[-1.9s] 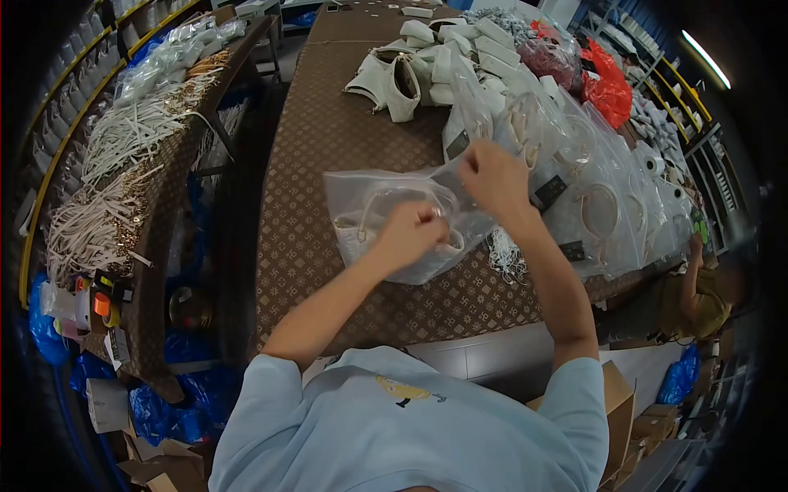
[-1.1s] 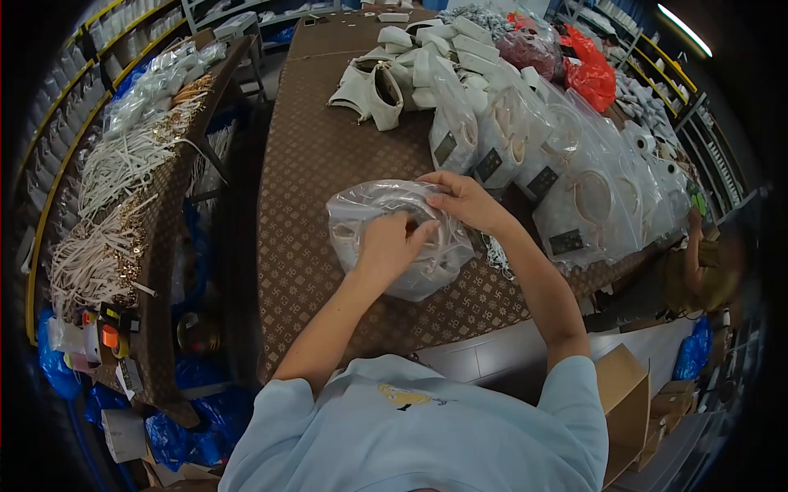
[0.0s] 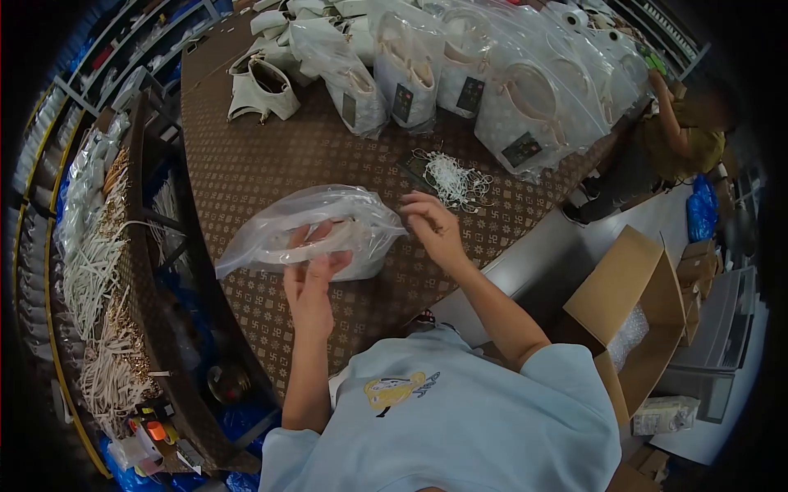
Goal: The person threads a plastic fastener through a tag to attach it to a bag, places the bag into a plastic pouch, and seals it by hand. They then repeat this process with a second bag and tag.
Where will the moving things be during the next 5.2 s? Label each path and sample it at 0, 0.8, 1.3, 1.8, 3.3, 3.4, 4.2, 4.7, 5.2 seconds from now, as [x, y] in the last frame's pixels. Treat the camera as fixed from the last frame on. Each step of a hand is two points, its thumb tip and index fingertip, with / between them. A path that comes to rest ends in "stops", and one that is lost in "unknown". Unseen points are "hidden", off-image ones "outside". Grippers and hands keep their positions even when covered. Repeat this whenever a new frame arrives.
clear plastic zip pouch: [320, 231] [312, 256] stops
white handbag with beige handles: [330, 244] [313, 256] stops
dark green hang tag: hidden [400, 167] [425, 181] [434, 253] [411, 324] [408, 324] [395, 315] [390, 340] [371, 326]
thin white plastic fastener: hidden hidden [434, 171] [430, 220] [398, 300] [395, 300] [390, 294] [391, 309] [366, 305]
left hand: [316, 254]/[302, 224] [353, 327]/[352, 312] [423, 312]/[423, 296] [407, 244]/[408, 253] [398, 309]/[397, 299] [392, 310]/[389, 301] [385, 320]/[378, 292] [384, 328]/[384, 302] [359, 319]/[354, 312]
right hand: [407, 222]/[403, 211] [400, 182]/[413, 158] [418, 189]/[435, 164] [441, 230]/[442, 213] [405, 305]/[401, 294] [401, 303]/[400, 295] [392, 295]/[398, 292] [391, 315]/[393, 308] [374, 316]/[370, 305]

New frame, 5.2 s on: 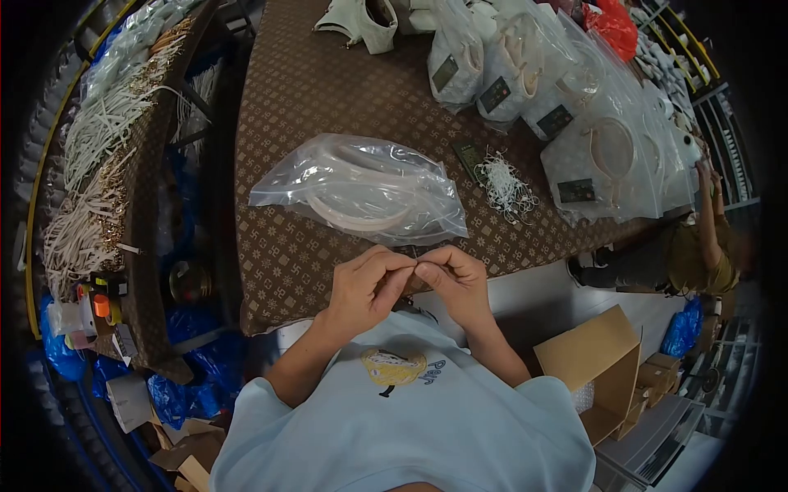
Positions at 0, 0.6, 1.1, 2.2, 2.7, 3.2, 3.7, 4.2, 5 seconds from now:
dark green hang tag: [411, 284] [424, 235] hidden [402, 238] [422, 232] [402, 233] [402, 243] [402, 244] [408, 256]
thin white plastic fastener: [416, 261] [410, 181] [414, 187] [409, 222] [419, 212] [408, 215] [410, 221] [403, 218] [402, 213]
left hand: [405, 272]/[405, 262] [398, 203]/[406, 186] [399, 196]/[406, 179] [408, 236]/[402, 226] [422, 239]/[414, 228] [402, 228]/[406, 222] [404, 225]/[409, 225] [388, 214]/[399, 218] [388, 212]/[398, 215]
right hand: [416, 275]/[415, 262] [418, 185]/[419, 183] [422, 190]/[417, 191] [411, 202]/[414, 196] [420, 198]/[421, 191] [416, 212]/[419, 206] [416, 217]/[420, 210] [412, 224]/[417, 215] [407, 224]/[412, 212]

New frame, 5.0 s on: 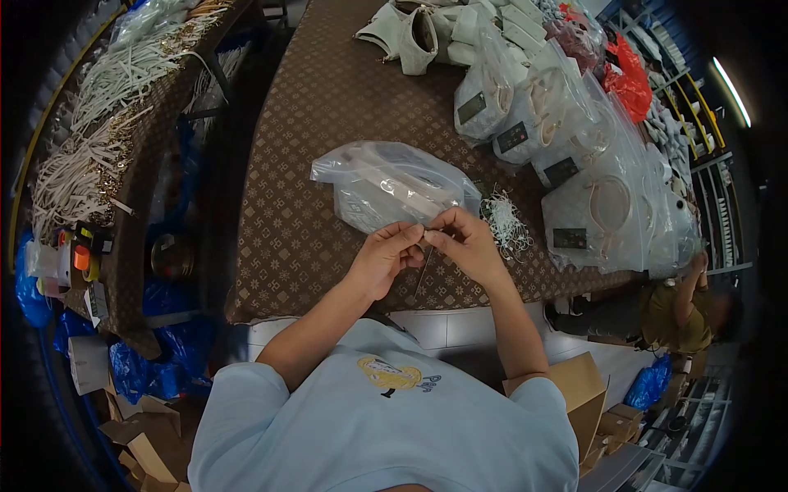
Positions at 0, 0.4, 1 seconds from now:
dark green hang tag: [422, 269] [420, 227] hidden
left hand: [413, 226]/[420, 230] [369, 212]/[375, 196] [381, 264]/[383, 254]
right hand: [428, 240]/[433, 230] [452, 223]/[456, 213] [432, 218]/[432, 210]

